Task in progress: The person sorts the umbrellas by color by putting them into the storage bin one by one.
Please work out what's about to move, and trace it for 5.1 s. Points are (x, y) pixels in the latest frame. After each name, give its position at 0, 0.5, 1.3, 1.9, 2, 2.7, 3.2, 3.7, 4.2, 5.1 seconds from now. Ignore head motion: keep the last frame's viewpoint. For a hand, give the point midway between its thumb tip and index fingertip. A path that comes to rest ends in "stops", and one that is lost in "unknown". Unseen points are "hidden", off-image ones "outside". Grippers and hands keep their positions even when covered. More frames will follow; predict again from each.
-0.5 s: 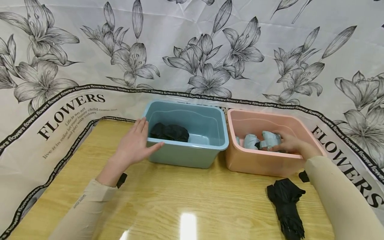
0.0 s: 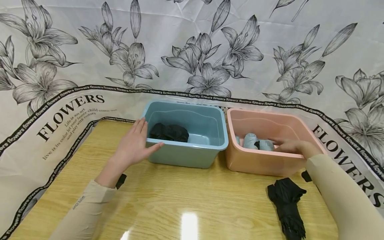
black folded umbrella: (288, 207) (288, 207) (288, 207) (288, 207) (288, 207) (287, 207) (288, 208) (284, 207) (273, 195) (254, 155)
right hand: (275, 144) (276, 140) (291, 142) (303, 169) (302, 173) (287, 183) (284, 189) (281, 188) (275, 177) (263, 141)

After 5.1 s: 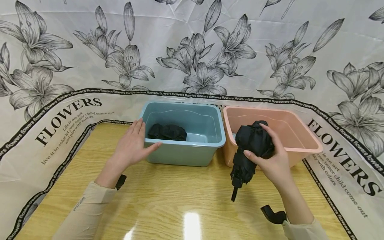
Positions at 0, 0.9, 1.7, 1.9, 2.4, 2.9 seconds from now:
black folded umbrella: (250, 151) (211, 108) (192, 123) (190, 125) (190, 130) hidden
right hand: (258, 137) (218, 95) (196, 113) (194, 118) (195, 125) unknown

